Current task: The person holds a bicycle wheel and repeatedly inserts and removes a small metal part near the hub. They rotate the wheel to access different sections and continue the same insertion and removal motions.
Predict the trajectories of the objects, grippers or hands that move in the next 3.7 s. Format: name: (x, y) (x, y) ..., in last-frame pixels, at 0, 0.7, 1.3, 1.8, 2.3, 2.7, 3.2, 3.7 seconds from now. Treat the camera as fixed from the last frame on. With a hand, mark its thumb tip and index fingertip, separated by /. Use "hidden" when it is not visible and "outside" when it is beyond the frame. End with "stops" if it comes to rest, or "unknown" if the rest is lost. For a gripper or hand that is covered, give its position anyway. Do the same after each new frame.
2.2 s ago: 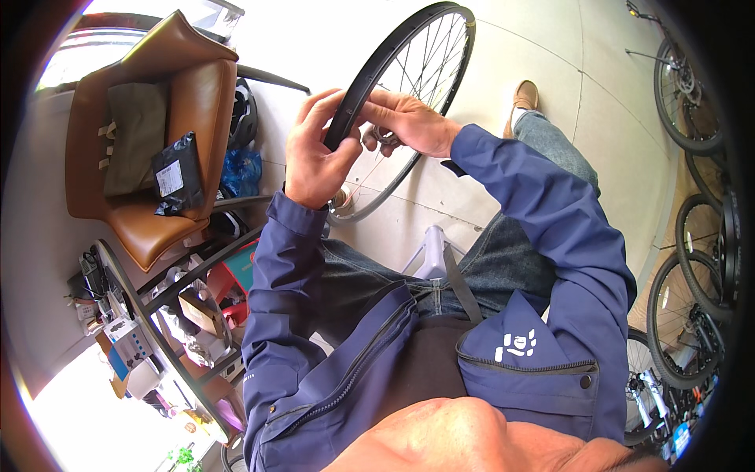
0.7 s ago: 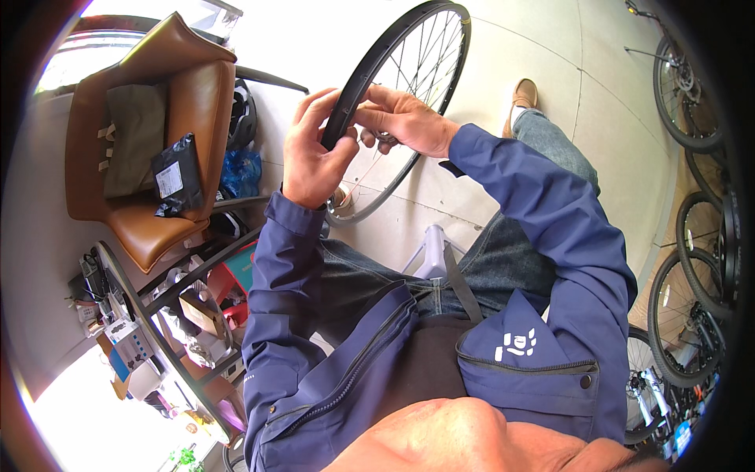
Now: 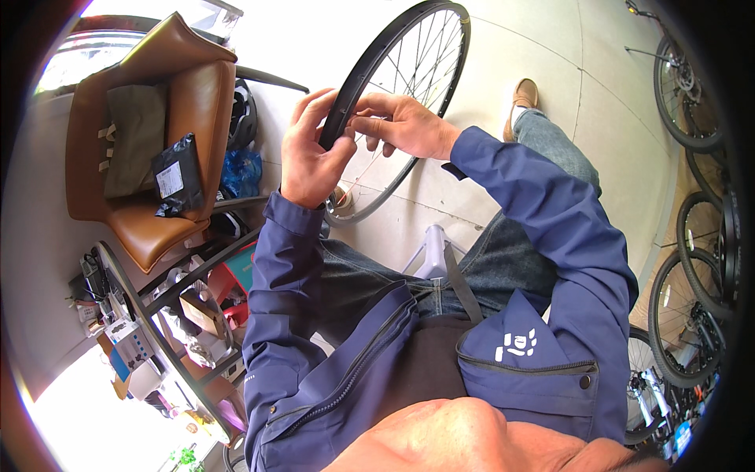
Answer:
left hand: (345, 133)/(344, 91) (348, 120)/(336, 86) (352, 117)/(341, 85) (347, 121)/(335, 91) (357, 131)/(346, 97) (363, 130)/(348, 101) (367, 132)/(348, 106) (351, 130)/(340, 105)
right hand: (351, 124)/(339, 117) (363, 120)/(356, 121) (363, 164)/(355, 162) (369, 94)/(379, 90) (372, 91)/(367, 93) (369, 105)/(365, 105) (365, 109)/(351, 109) (382, 109)/(394, 102)

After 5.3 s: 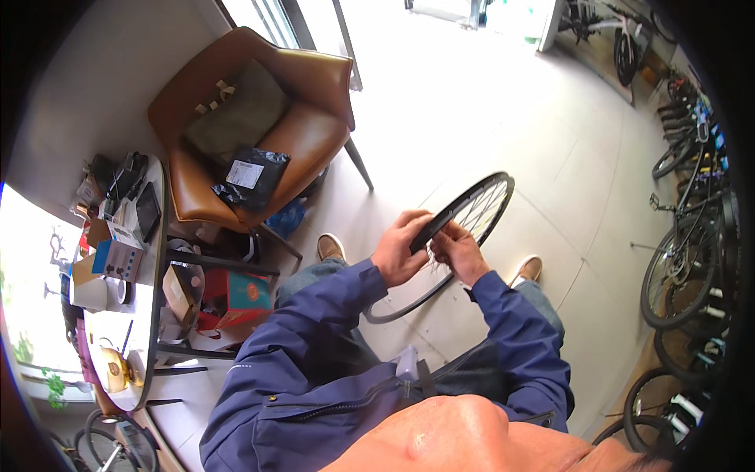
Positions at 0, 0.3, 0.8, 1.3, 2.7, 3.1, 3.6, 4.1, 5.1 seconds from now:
black spoked bicycle wheel: (446, 244) (448, 245) (450, 248) (447, 244) (428, 233) (430, 233) (429, 233) (428, 233) (439, 239)
round silver spoke wrench: hidden hidden hidden hidden (469, 246) (465, 250) (465, 251) (464, 246) (412, 229)
left hand: (418, 250)/(434, 216) (425, 253)/(441, 222) (425, 254)/(440, 225) (416, 245)/(430, 218) (389, 235)/(393, 209) (387, 236)/(392, 209) (388, 234)/(393, 208) (389, 233)/(394, 209) (404, 242)/(403, 218)
right hand: (433, 230)/(426, 227) (440, 235)/(430, 228) (444, 236)/(435, 227) (454, 239)/(453, 224) (463, 260)/(470, 229) (457, 261)/(476, 236) (455, 262)/(475, 240) (457, 260)/(470, 233) (418, 232)/(419, 222)

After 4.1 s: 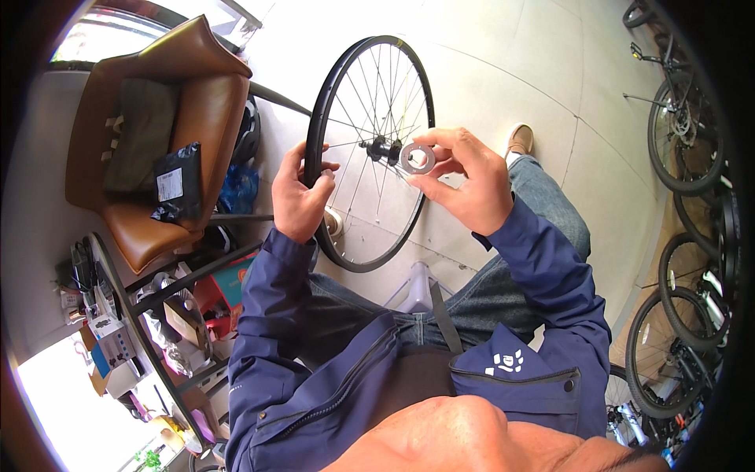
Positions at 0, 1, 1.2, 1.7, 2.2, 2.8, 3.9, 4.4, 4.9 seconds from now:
black spoked bicycle wheel: (373, 151) (389, 154) (389, 153) (395, 154) (395, 156) (397, 158) stops
round silver spoke wrench: (416, 158) (350, 156) (349, 156) (355, 158) (354, 163) hidden hidden (406, 169) (403, 170)
left hand: (325, 173)/(319, 142) (347, 175)/(335, 147) (345, 176)/(338, 148) (347, 171)/(338, 142) (343, 171)/(338, 152) (369, 168)/(351, 159) (388, 161)/(374, 131) stops
right hand: (415, 179)/(417, 140) (358, 157)/(355, 143) (356, 155)/(354, 141) (359, 155)/(350, 143) (358, 178)/(349, 156) (365, 174)/(362, 155) (389, 166)/(384, 153) (381, 168)/(390, 145) (384, 153)/(385, 161)

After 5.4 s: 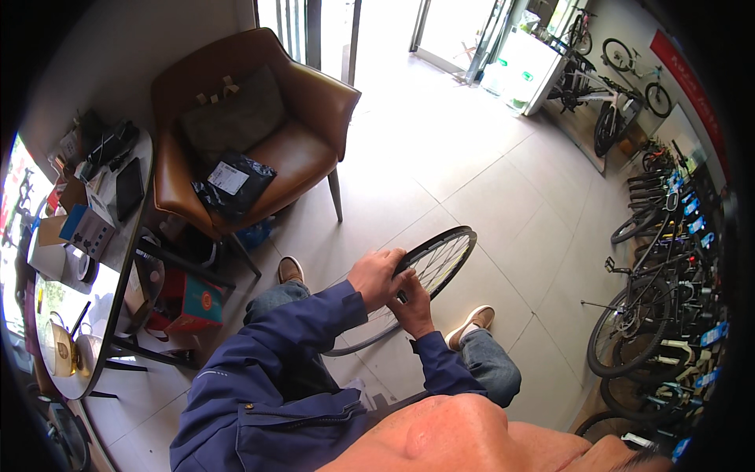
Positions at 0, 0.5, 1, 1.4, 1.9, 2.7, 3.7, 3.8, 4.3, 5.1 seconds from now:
left hand: (409, 274)/(402, 255) (408, 281)/(407, 260) (412, 275)/(400, 264) (414, 273)/(391, 272) (412, 280)/(404, 264) (412, 279)/(387, 275) (412, 274)/(389, 273) (411, 274)/(386, 274) (412, 281)/(400, 269) (413, 279)/(389, 277)
right hand: (383, 292)/(395, 280) (398, 286)/(397, 285) (381, 298)/(390, 286) (381, 293)/(394, 280) (394, 284)/(396, 288) (381, 295)/(392, 281) (377, 298)/(388, 284) (377, 297)/(389, 282) (392, 288)/(394, 287) (380, 296)/(391, 281)

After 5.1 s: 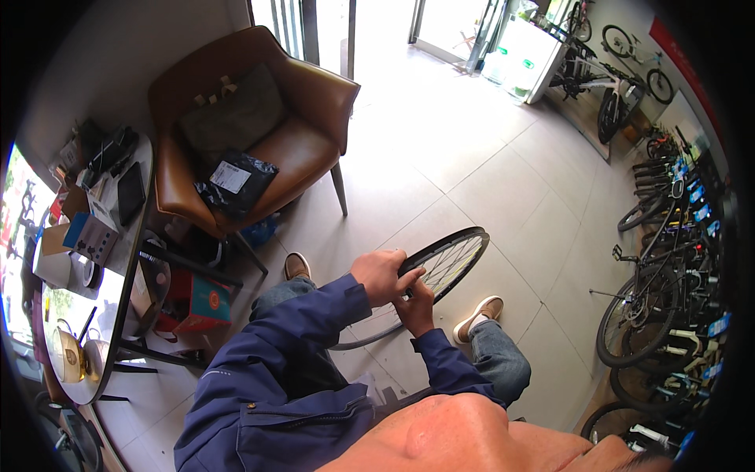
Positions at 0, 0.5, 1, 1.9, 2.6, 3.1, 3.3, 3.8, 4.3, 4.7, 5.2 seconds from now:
round silver spoke wrench: (407, 295) (404, 295) (401, 295) (407, 295) (403, 295) (400, 296) (397, 292) (376, 272) (369, 267) (368, 268) (378, 272)
left hand: (419, 272)/(395, 270) (419, 274)/(406, 264) (417, 265)/(392, 266) (418, 272)/(398, 268) (418, 272)/(399, 269) (415, 265)/(391, 268) (411, 264)/(388, 262) (396, 248)/(381, 250) (389, 241)/(381, 248) (390, 242)/(386, 250) (398, 250)/(390, 251)
right hand: (387, 289)/(398, 274) (400, 279)/(401, 284) (381, 295)/(390, 276) (391, 289)/(396, 285) (399, 279)/(399, 287) (379, 292)/(392, 276) (376, 288)/(392, 274) (363, 277)/(378, 259) (373, 268)/(378, 256) (356, 287)/(365, 265) (365, 277)/(381, 265)

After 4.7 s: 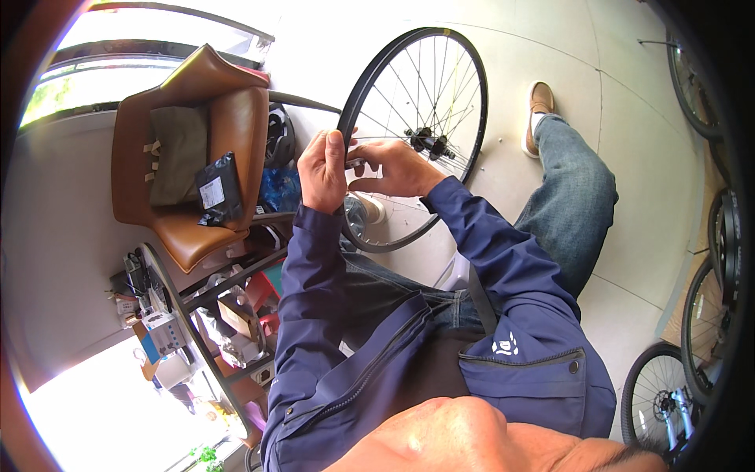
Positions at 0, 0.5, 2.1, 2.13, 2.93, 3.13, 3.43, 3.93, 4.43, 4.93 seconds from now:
black spoked bicycle wheel: (414, 139) (419, 137) (401, 151) (402, 151) (410, 154) (411, 153) stops
round silver spoke wrench: (353, 163) (364, 159) (400, 133) (403, 135) hidden hidden hidden hidden hidden hidden
left hand: (333, 132)/(352, 134) (350, 130)/(355, 132) (371, 134)/(353, 121) (372, 135)/(354, 121) (386, 142)/(368, 122) stops
right hand: (355, 190)/(348, 163) (356, 174)/(360, 150) (385, 134)/(383, 120) (384, 135)/(382, 124) (380, 139)/(380, 138) (379, 141)/(377, 139) (378, 140)/(378, 139) (379, 138)/(377, 135) (381, 140)/(382, 136) (387, 139)/(387, 139)

